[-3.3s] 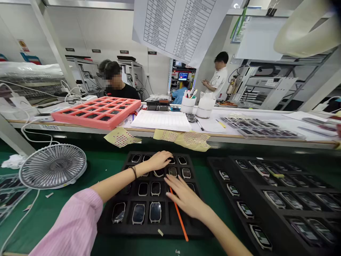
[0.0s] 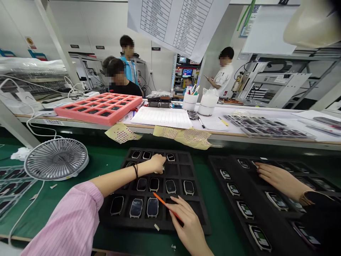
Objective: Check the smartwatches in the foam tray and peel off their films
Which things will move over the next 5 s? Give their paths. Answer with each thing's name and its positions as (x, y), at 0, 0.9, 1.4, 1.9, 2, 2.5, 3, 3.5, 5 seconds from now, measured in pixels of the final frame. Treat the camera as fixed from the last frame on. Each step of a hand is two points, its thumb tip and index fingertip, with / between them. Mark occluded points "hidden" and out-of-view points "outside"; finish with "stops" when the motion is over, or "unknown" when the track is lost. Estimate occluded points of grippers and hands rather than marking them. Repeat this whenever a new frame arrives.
orange plastic pry stick: (164, 204) (173, 210) stops
stack of silver smartwatches: (161, 168) (132, 194) (121, 193) (119, 191) (119, 190) (115, 196) (114, 202) (117, 195) (126, 195)
left hand: (160, 173)/(164, 166) (121, 198)/(137, 188) (92, 189)/(96, 187) (88, 202)/(94, 202) (88, 199)/(93, 200) (105, 189)/(106, 197) (105, 193)/(110, 196) (97, 188)/(97, 188) (112, 199)/(122, 187)
right hand: (173, 212)/(163, 206) (122, 194)/(129, 176) (125, 183)/(123, 177) (124, 181)/(119, 177) (124, 181)/(120, 176) (117, 191)/(122, 179) (114, 196)/(120, 181) (123, 183)/(120, 176) (130, 191)/(143, 178)

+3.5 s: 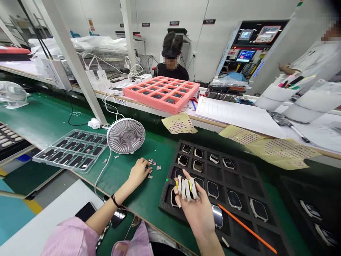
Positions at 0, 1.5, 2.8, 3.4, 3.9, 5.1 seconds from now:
stack of silver smartwatches: (187, 188) (197, 192) (192, 188) (193, 187) (197, 188) (188, 187)
left hand: (151, 167)/(150, 167) (188, 193)/(195, 184) (186, 180)/(189, 178) (188, 181)/(190, 181) (189, 198)/(192, 180) (167, 168)/(170, 165)
right hand: (195, 179)/(185, 168) (202, 190)/(208, 178) (200, 184)/(199, 171) (198, 185)/(203, 173) (201, 186)/(205, 175) (196, 179)/(187, 169)

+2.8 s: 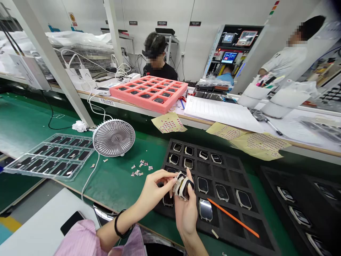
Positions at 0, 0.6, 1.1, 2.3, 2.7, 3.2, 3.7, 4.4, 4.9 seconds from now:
stack of silver smartwatches: (183, 186) (183, 185) (187, 186) (179, 186) (172, 200) (169, 203) (169, 202) (176, 200) (214, 192)
left hand: (176, 179)/(179, 177) (179, 181)/(181, 180) (179, 197)/(183, 179) (158, 169)/(161, 166) (173, 194)/(176, 197) (171, 195)/(172, 198) (171, 195)/(172, 197) (179, 199)/(174, 183) (204, 188)/(223, 183)
right hand: (190, 182)/(189, 170) (188, 183)/(193, 171) (191, 184)/(195, 172) (186, 177)/(177, 168) (176, 184)/(167, 190) (173, 186)/(160, 194) (172, 186)/(159, 193) (179, 187)/(167, 176) (209, 187)/(225, 171)

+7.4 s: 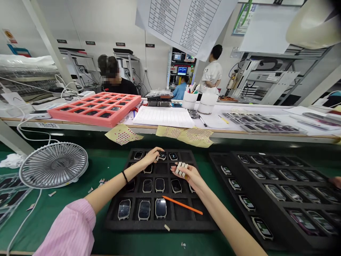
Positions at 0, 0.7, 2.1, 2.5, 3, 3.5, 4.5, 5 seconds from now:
left hand: (158, 154)/(164, 151) (153, 157)/(162, 158) (165, 155)/(173, 153) (149, 155)/(153, 158) (147, 156)/(151, 157) stops

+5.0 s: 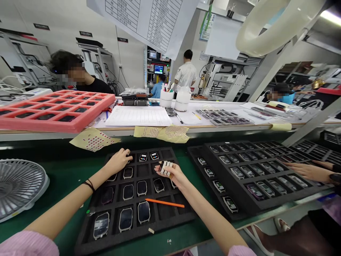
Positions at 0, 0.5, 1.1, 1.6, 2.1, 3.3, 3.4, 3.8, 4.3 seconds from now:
stack of silver smartwatches: (166, 168) (165, 169) (168, 153) (166, 155) (160, 164) (170, 166) (170, 166) hidden hidden
left hand: (128, 158)/(130, 160) (128, 159)/(130, 161) (127, 160)/(130, 161) (127, 160)/(130, 161) (127, 160)/(129, 161) (132, 161)/(139, 158) (141, 165)/(147, 161) (135, 172)/(139, 167) (64, 197)/(67, 198)
right hand: (163, 167)/(160, 163) (163, 167)/(160, 163) (164, 151)/(165, 150) (162, 154)/(166, 152) (157, 156)/(158, 160) (171, 163)/(168, 163) (169, 163)/(166, 163) (158, 176)/(153, 166) (144, 186)/(139, 174)

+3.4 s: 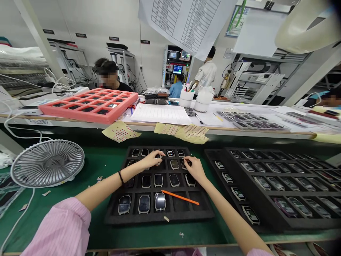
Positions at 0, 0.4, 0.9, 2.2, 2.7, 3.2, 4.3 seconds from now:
orange plastic pry stick: (181, 198) (181, 198) (181, 198) (173, 196) (175, 196) (175, 197) (172, 204)
stack of silver and purple smartwatches: hidden hidden hidden (127, 162) (129, 181) (130, 174) (143, 161)
left hand: (159, 159)/(164, 156) (154, 164)/(157, 160) (98, 175)/(98, 176) (129, 169)/(132, 160) (125, 187)/(134, 178) (134, 181)/(133, 172) (145, 169)/(149, 162)
right hand: (186, 161)/(182, 161) (175, 171)/(171, 161) (161, 177)/(157, 167) (170, 197)/(164, 191) (172, 192)/(166, 187) (177, 193)/(170, 188) (178, 203)/(172, 200)

